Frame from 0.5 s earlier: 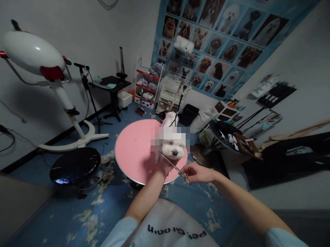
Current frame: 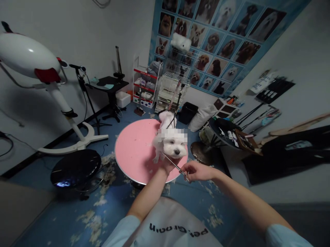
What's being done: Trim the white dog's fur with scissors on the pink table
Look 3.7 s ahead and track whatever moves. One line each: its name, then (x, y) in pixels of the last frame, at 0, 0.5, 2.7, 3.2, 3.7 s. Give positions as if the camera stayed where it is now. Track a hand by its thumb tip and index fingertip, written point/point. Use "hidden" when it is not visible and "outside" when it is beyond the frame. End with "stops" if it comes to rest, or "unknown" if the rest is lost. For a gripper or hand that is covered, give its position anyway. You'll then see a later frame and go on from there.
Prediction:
silver grooming scissors: (178, 167) hidden (185, 171) (182, 177) (180, 184)

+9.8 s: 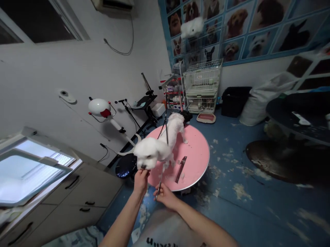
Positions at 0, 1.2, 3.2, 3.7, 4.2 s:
silver grooming scissors: (160, 185) (149, 162) hidden hidden (154, 157)
right hand: (152, 200)/(157, 190) (138, 172)/(145, 164) unknown

